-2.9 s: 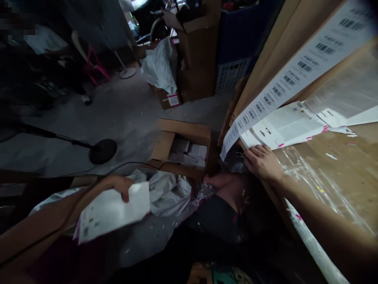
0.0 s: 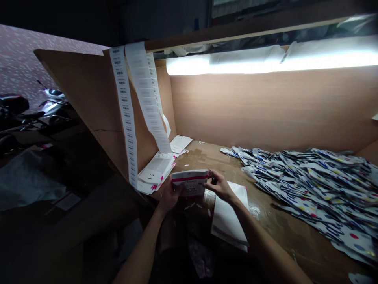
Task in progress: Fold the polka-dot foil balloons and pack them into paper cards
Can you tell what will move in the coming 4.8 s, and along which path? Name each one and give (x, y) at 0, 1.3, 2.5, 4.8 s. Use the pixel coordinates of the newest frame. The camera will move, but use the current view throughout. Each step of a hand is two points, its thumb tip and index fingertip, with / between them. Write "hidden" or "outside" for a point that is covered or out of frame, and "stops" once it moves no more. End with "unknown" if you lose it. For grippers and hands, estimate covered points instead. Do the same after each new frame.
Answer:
small bundle of happy birthday cards: (190, 185) (188, 195) (197, 249) (230, 222)
small dark thread snips: (211, 180) (224, 187) (209, 209) (261, 217)
left hand: (182, 184)/(179, 178) (185, 184)/(184, 182) (200, 222)/(199, 213) unknown
right hand: (203, 183)/(203, 174) (225, 173)/(221, 178) (210, 214)/(207, 216) (247, 224)/(245, 212)

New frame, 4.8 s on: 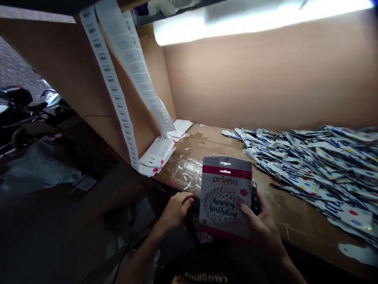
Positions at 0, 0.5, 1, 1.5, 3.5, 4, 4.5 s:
stack of white and pink birthday packaging cards: (233, 188) (233, 188) (233, 188) (232, 186) (229, 197) stops
small bundle of happy birthday cards: (226, 200) (210, 151) (180, 129) stops
small bundle of happy birthday cards: hidden hidden hidden hidden (190, 169) (181, 163) (190, 168)
small dark thread snips: (255, 197) (274, 203) (263, 205) (238, 199) (210, 164) hidden hidden
right hand: (239, 204)/(239, 193) (266, 204)/(264, 200) (258, 206)/(255, 201) (239, 203)/(235, 197) (201, 167)/(200, 159) unknown

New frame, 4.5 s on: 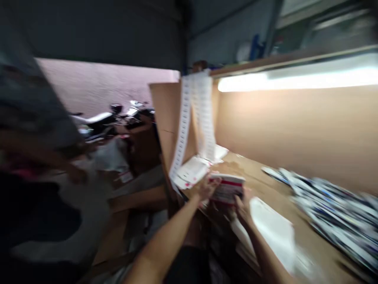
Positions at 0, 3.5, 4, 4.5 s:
small bundle of happy birthday cards: (226, 190) hidden hidden (241, 276)

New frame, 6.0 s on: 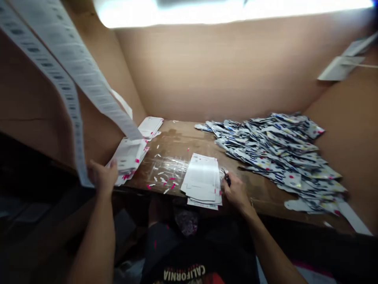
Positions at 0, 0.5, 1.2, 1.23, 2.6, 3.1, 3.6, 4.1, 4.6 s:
stack of white and pink birthday packaging cards: (203, 181) (206, 180) (189, 219) stops
small bundle of happy birthday cards: hidden hidden (183, 171) (187, 171) (166, 165) (155, 164) (162, 169) (163, 172) (168, 201)
single happy birthday card: hidden hidden hidden hidden hidden (172, 163) (206, 160) stops
small dark thread snips: (227, 177) (217, 179) (226, 169) (225, 172) (186, 159) (188, 155) (192, 154) (182, 162) (180, 178)
left hand: (120, 162)/(107, 157) (194, 176)/(190, 173) (179, 171)/(178, 167) (182, 173)/(181, 169) (158, 164)/(154, 158) (153, 158)/(156, 157) (152, 170)/(150, 165) (158, 170)/(153, 162) (158, 182)/(160, 178)
right hand: (223, 178)/(221, 177) (217, 184)/(214, 180) (219, 172)/(219, 174) (219, 173)/(219, 175) (178, 162)/(180, 159) (181, 157)/(181, 152) (191, 155)/(190, 150) (176, 163)/(176, 156) (175, 180)/(177, 177)

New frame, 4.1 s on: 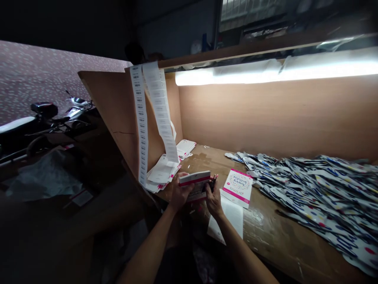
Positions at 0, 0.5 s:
small bundle of happy birthday cards: (195, 187) (198, 215)
small dark thread snips: (213, 183) (212, 196)
left hand: (192, 184)/(188, 176) (193, 193)/(193, 192)
right hand: (208, 182)/(208, 176) (208, 196)/(208, 194)

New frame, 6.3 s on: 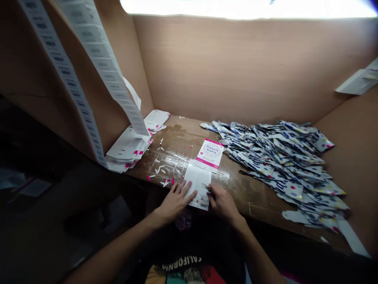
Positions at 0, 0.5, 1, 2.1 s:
stack of white and pink birthday packaging cards: (197, 187) (169, 175) (179, 175) (185, 169)
single happy birthday card: (210, 155) (202, 180) (201, 186) (185, 169)
small dark thread snips: (210, 193) (219, 182) (228, 170) (204, 164)
left hand: (188, 207)/(197, 190) (158, 196)/(168, 183) (166, 199)/(174, 190) (182, 167)/(179, 159)
right hand: (211, 191)/(208, 186) (208, 202)/(206, 193) (219, 176)/(215, 170) (198, 165)/(196, 164)

